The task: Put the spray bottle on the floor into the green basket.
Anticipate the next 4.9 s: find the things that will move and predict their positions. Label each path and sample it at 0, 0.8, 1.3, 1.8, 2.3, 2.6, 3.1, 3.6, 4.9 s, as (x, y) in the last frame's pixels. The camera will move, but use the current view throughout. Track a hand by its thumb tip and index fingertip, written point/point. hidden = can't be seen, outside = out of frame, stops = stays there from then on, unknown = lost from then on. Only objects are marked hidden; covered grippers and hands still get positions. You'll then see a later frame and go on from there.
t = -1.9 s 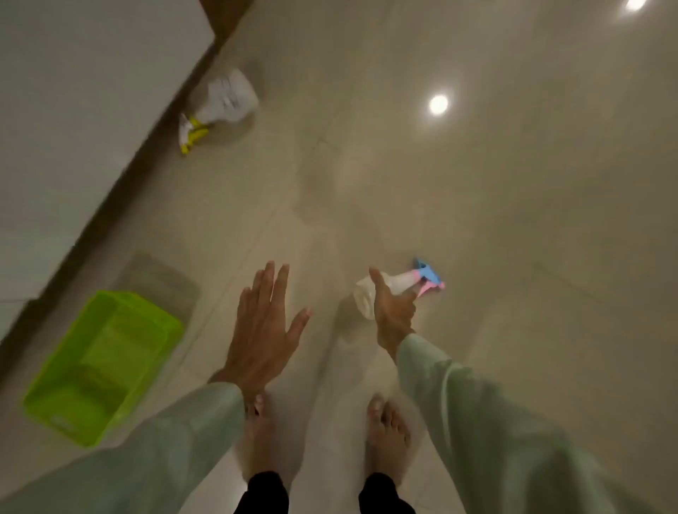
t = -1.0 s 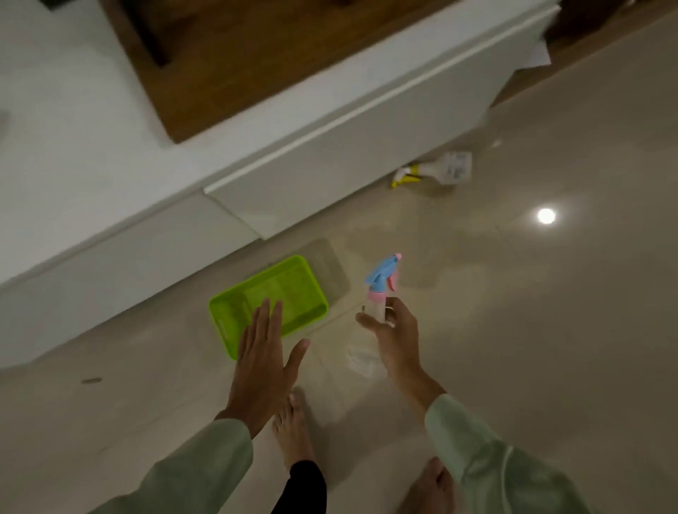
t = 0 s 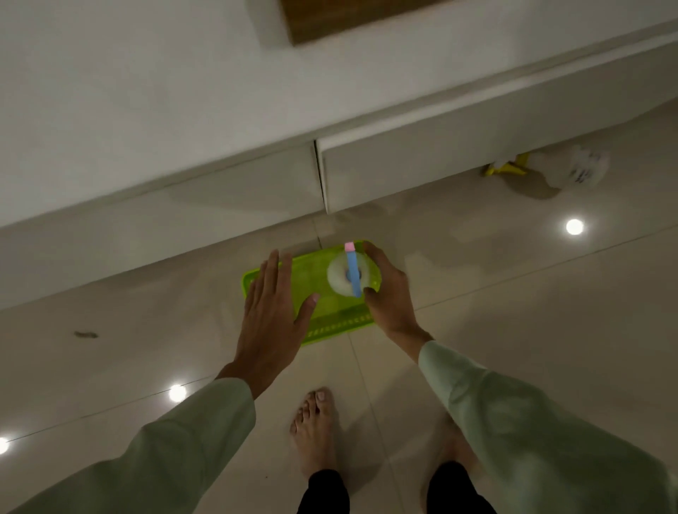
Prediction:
spray bottle with yellow trigger: (559, 166) (559, 166) (548, 176) (565, 237) (417, 314) (293, 323) (277, 304) (280, 292) (278, 292)
left hand: (314, 293)/(286, 253) (566, 222)/(543, 176) (548, 208)/(526, 174) (521, 235)/(490, 196) (303, 331)/(260, 281) (195, 337)/(158, 289) (187, 333)/(157, 295) (199, 316)/(171, 283) (163, 347)/(122, 299)
right hand: (368, 284)/(362, 247) (600, 216)/(629, 166) (558, 208)/(568, 158) (557, 262)/(563, 233) (401, 322)/(400, 300) (245, 318)/(278, 294) (252, 288)/(271, 269) (254, 293)/(279, 288) (223, 342)/(248, 290)

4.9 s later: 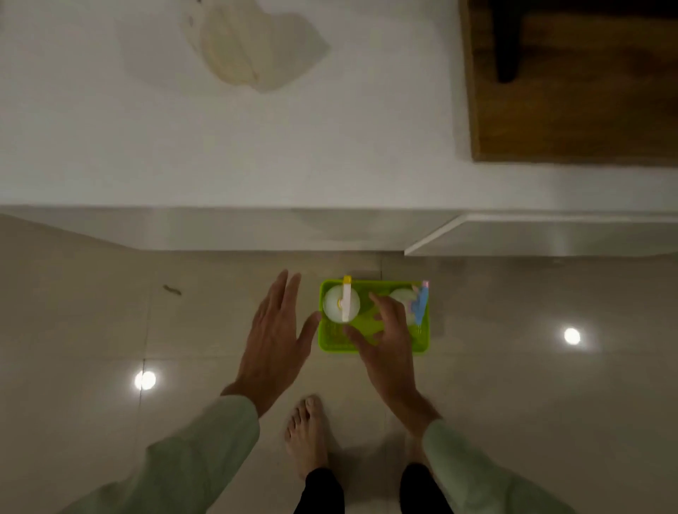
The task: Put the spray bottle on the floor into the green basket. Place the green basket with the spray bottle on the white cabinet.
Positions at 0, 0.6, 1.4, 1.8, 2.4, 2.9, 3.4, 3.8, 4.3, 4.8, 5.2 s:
spray bottle with red collar and white trigger: (226, 40) (226, 40) (275, 93) (453, 321) (395, 335) (374, 328) (375, 333) (375, 333) (375, 333) (375, 333) (370, 329)
left hand: (318, 312)/(295, 272) (149, 47)/outside (157, 110)/(123, 48) (374, 276)/(356, 211) (384, 311)/(376, 276) (370, 300)/(367, 272) (363, 304)/(358, 271) (384, 319)/(384, 289) (429, 296)/(415, 280) (418, 292)/(415, 279) (354, 297)/(344, 282)
right hand: (345, 323)/(369, 293) outside (191, 61)/(273, 66) (466, 297)/(462, 300) (397, 325)/(411, 324) (367, 321)/(383, 318) (367, 342)/(388, 327) (422, 346)/(442, 330) (420, 310)/(419, 310) (414, 312)/(432, 299) (368, 338)/(380, 318)

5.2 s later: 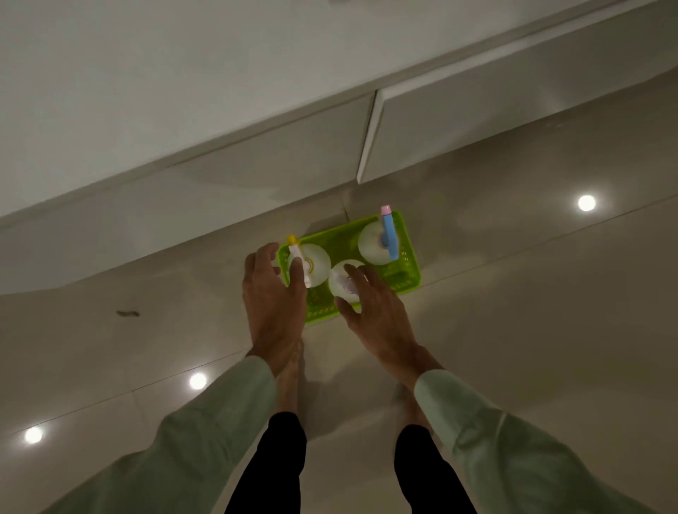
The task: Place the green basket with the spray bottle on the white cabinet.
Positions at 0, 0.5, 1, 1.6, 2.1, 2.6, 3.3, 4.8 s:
spray bottle with blue and pink trigger: (380, 242) (380, 242) (380, 242) (380, 242) (380, 242) (380, 242) (389, 240) outside
spray bottle with yellow trigger: (307, 265) (309, 264) (309, 264) (306, 264) (306, 264) (306, 264) (308, 263) outside
spray bottle with red collar and white trigger: (347, 281) (352, 280) (352, 280) (354, 280) (352, 281) (352, 281) (357, 284) outside
green plastic basket: (349, 266) (349, 266) (349, 266) (349, 266) (349, 266) (349, 266) (353, 268) outside
left hand: (295, 258)/(279, 244) (304, 255)/(293, 248) (307, 255)/(297, 245) (302, 265)/(278, 252) (299, 265)/(277, 255) (270, 286)/(250, 279) (292, 299)/(292, 280) outside
right hand: (338, 297)/(346, 268) (345, 282)/(351, 277) (346, 279)/(351, 278) (352, 280)/(358, 283) (333, 293)/(361, 271) (411, 273)/(435, 256) (422, 272)/(408, 256) (37, 50)/outside

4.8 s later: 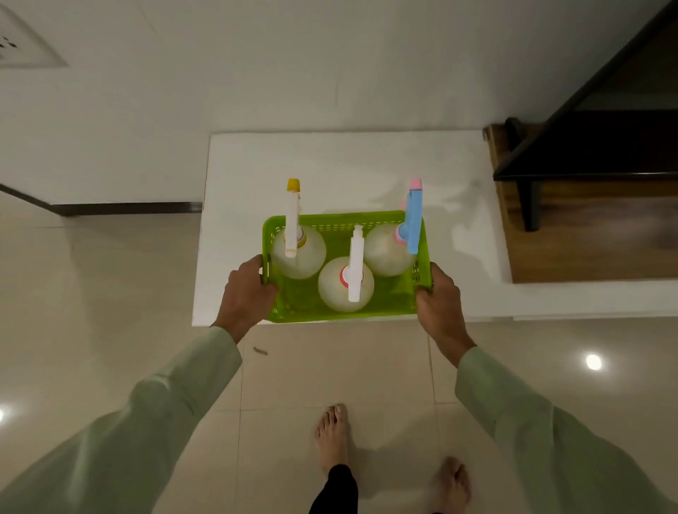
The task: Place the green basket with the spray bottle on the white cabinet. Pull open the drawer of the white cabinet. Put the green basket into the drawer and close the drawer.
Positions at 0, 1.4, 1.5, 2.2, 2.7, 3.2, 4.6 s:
spray bottle with blue and pink trigger: (395, 243) (390, 217) (390, 217) (390, 217) (390, 217) (390, 217) (394, 231)
spray bottle with yellow trigger: (298, 246) (295, 228) (295, 228) (295, 228) (295, 228) (295, 228) (297, 236)
spray bottle with red collar and white trigger: (347, 281) (342, 248) (342, 248) (342, 248) (342, 248) (342, 248) (345, 264)
green plastic basket: (346, 267) (342, 241) (342, 241) (342, 241) (342, 241) (342, 241) (345, 254)
white cabinet drawer: (351, 299) (351, 299) (344, 310) (354, 345) (354, 367) (355, 429) (357, 462)
left hand: (267, 286)/(273, 266) (303, 330)/(314, 331) (305, 321)/(319, 317) (333, 383)/(335, 370) (335, 388)/(336, 365) (311, 459)/(339, 425) (269, 285)/(269, 255)
right hand: (429, 296)/(418, 289) (392, 321)/(373, 320) (394, 316)/(370, 314) (383, 373)/(379, 368) (378, 382)/(368, 361) (387, 455)/(371, 427) (422, 278)/(409, 261)

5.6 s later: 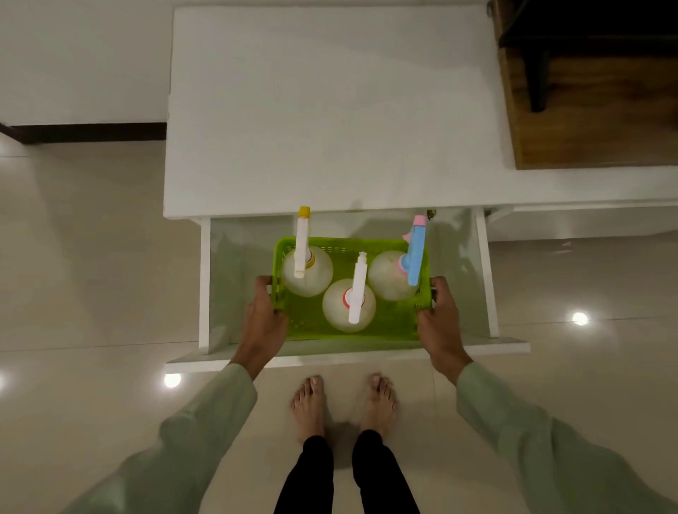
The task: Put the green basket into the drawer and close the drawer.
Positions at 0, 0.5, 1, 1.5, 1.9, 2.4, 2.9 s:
spray bottle with blue and pink trigger: (398, 270) (381, 267) (377, 279) (376, 278) (376, 278) (372, 248) hidden
spray bottle with yellow trigger: (307, 267) (306, 272) (309, 280) (309, 278) (309, 278) (307, 249) hidden
spray bottle with red collar and white trigger: (350, 302) (346, 298) (343, 305) (343, 304) (343, 304) (339, 272) hidden
green plastic basket: (352, 289) (345, 285) (344, 293) (344, 291) (344, 291) (340, 261) (342, 221)
white cabinet drawer: (347, 355) (347, 355) (347, 355) (347, 355) (349, 357) (343, 313) (340, 236)
left hand: (273, 318)/(278, 285) (291, 310)/(286, 293) (289, 312)/(286, 300) (288, 313)/(275, 284) (322, 372)/(325, 352) (310, 321)/(309, 298) (309, 237)/(310, 195)
right hand: (426, 317)/(419, 297) (412, 300)/(405, 282) (396, 291)/(399, 290) (401, 304)/(413, 282) (393, 368)/(386, 349) (391, 316)/(383, 301) (395, 233)/(372, 189)

